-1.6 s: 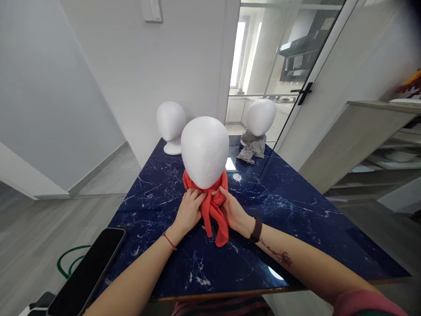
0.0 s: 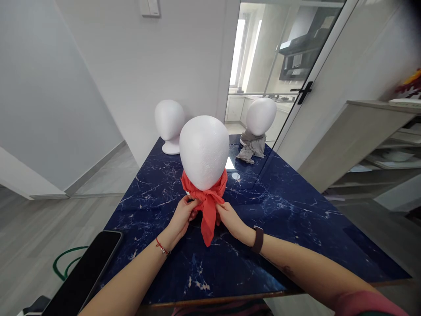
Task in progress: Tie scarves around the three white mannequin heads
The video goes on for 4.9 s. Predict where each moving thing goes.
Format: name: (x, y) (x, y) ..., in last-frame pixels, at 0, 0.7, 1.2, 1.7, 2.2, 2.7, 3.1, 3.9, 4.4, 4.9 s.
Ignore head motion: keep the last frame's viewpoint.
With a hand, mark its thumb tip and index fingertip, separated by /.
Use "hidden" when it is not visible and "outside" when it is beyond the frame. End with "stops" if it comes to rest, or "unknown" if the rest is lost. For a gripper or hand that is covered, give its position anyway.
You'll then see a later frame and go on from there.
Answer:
coral scarf: (207, 203) (207, 196) (206, 196) (205, 195) (205, 195) (203, 195) (204, 203) (199, 202) (203, 204) (206, 208)
right hand: (209, 203)/(208, 215) (219, 191)/(213, 201) (217, 192)/(212, 200) (215, 194)/(211, 202) (220, 193)/(214, 199) (220, 194)/(214, 197) (219, 196)/(213, 198) (224, 187)/(219, 189) (203, 229)/(207, 228) (205, 214)/(208, 223)

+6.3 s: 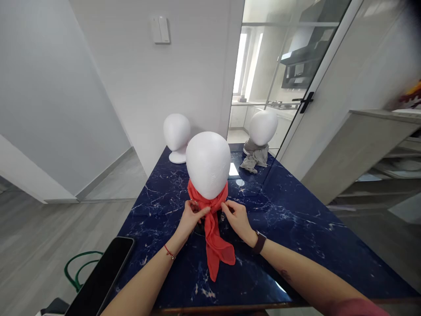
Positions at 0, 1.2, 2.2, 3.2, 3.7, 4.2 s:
white mannequin head: (208, 166) (207, 167) (206, 165) (287, 148) (283, 145) (287, 147)
coral scarf: (212, 219) (212, 222) (219, 224) (284, 192) (282, 185) (283, 187)
left hand: (206, 207)/(197, 203) (196, 202)/(199, 199) (199, 203)/(197, 192) (206, 209)/(209, 202) stops
right hand: (222, 204)/(223, 213) (224, 201)/(223, 186) (225, 196)/(223, 193) (288, 181)/(283, 181) (285, 172)/(280, 173) (301, 174)/(304, 172)

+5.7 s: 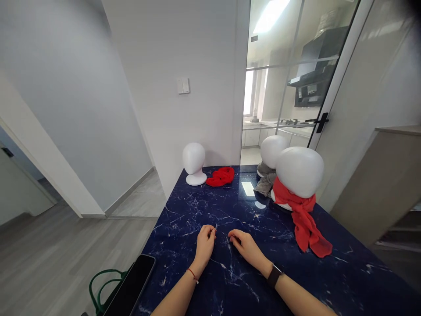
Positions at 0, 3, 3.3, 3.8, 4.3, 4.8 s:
white mannequin head: (194, 162) (215, 193) (218, 195) (214, 193) (207, 191) (208, 190)
bright red scarf: (221, 176) (247, 211) (252, 211) (252, 209) (252, 207) (259, 211)
left hand: (213, 228)/(217, 233) (225, 215)/(206, 205) (227, 216)/(205, 206) (221, 215)/(207, 202) (218, 214)/(203, 203) (218, 215)/(204, 203)
right hand: (232, 237)/(228, 239) (261, 220)/(254, 214) (266, 221)/(263, 210) (269, 218)/(263, 210) (274, 213)/(269, 203) (285, 210)/(283, 214)

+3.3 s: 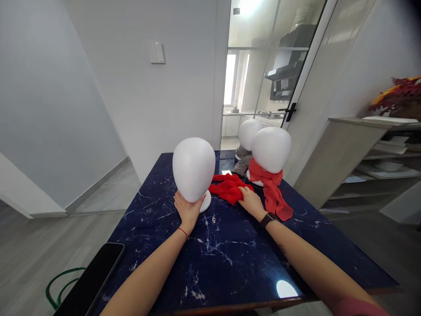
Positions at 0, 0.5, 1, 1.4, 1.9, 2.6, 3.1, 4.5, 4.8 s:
white mannequin head: (194, 172) (190, 171) (183, 170) stops
bright red scarf: (228, 188) (229, 186) (228, 184) (235, 187) (234, 199) (238, 217) (235, 204) (233, 208) (232, 210)
left hand: (204, 195)/(182, 187) (198, 195)/(184, 184) (195, 195)/(180, 185) (195, 196)/(180, 185) (224, 224)/(223, 207) (228, 223)/(225, 228) (215, 212)/(217, 195) (221, 220)/(228, 203) (226, 224)/(233, 211)
right hand: (241, 197)/(238, 188) (244, 195)/(238, 188) (248, 188)/(243, 181) (258, 185)/(255, 189) (235, 212)/(234, 211) (265, 177)/(268, 179) (256, 186)/(257, 176) (254, 187)/(253, 180) (241, 191)/(237, 190)

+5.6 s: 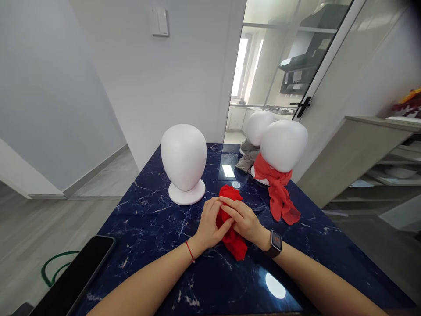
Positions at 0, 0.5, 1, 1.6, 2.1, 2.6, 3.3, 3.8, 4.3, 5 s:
bright red scarf: (232, 226) (231, 220) (236, 215) (235, 213) (235, 216) (238, 232) (215, 204) (207, 187) (219, 121) (224, 198)
left hand: (231, 217)/(229, 206) (216, 216)/(223, 213) (211, 212)/(218, 214) (234, 224)/(230, 199) (241, 226)/(237, 230) (235, 233)/(246, 244) (167, 150)/(177, 155) (134, 151)/(127, 129) (104, 144)/(97, 125) (127, 157)/(123, 145)
right hand: (232, 214)/(221, 206) (234, 206)/(227, 190) (270, 185)/(266, 170) (237, 209)/(230, 198) (247, 199)/(237, 188) (253, 196)/(244, 186) (233, 197)/(239, 211) (255, 204)/(244, 206) (305, 106)/(307, 113) (208, 144)/(208, 146)

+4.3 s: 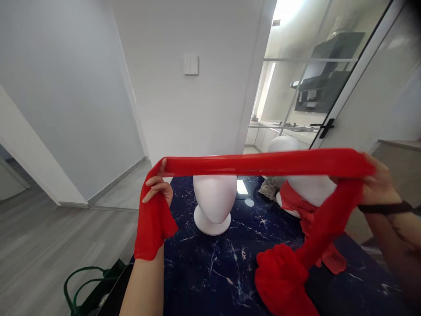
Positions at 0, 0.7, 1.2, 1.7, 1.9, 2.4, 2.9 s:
bright red scarf: (263, 164) (259, 234) (261, 254) (267, 264) (269, 265) (266, 259) (263, 257)
left hand: (156, 179)/(152, 162) (166, 185)/(163, 174) (205, 237)/(209, 237) (199, 230)/(201, 224) (201, 225)/(202, 219) (225, 239)/(227, 226) (218, 226)/(225, 224)
right hand: (352, 150)/(355, 157) (234, 170)/(235, 172) (236, 205)/(234, 212) (238, 211)/(235, 211) (239, 211)/(235, 209) (235, 216)/(231, 214) (235, 216)/(232, 218)

